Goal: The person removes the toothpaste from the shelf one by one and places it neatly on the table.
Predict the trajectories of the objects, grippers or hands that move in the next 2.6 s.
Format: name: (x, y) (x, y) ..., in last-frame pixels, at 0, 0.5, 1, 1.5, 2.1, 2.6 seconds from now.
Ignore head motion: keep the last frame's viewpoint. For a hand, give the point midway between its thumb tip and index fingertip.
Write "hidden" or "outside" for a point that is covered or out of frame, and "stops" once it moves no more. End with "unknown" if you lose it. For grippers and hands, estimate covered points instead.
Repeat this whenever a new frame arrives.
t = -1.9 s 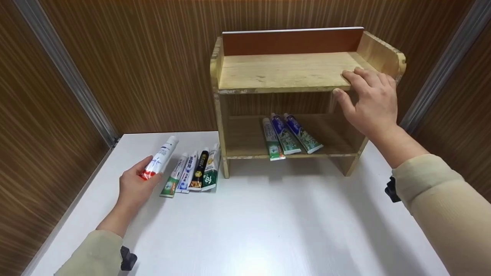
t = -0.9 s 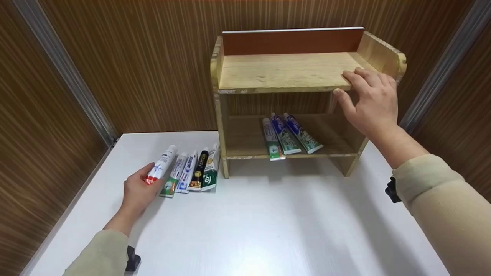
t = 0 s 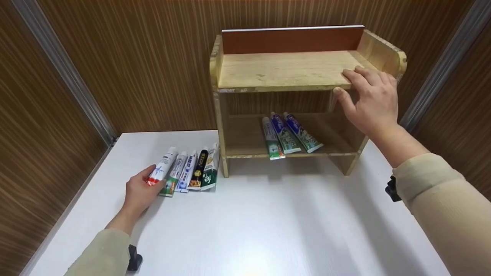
left hand: (163, 171) (164, 173) (166, 174) (166, 174) (166, 172) (191, 168)

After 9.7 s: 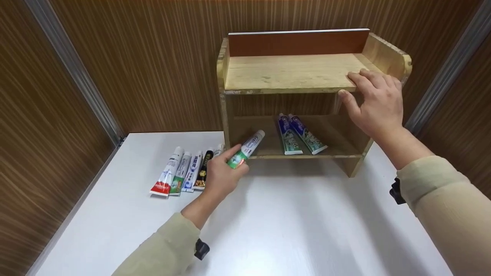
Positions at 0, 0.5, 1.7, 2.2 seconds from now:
green and white toothpaste tube: (246, 150) (231, 160) (185, 163) (161, 156)
left hand: (247, 154) (231, 164) (185, 167) (163, 158)

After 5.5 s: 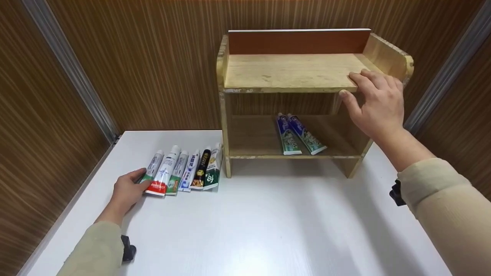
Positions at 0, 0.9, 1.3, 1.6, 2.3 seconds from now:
left hand: (153, 172) (147, 163) (164, 155) (195, 156) (273, 146)

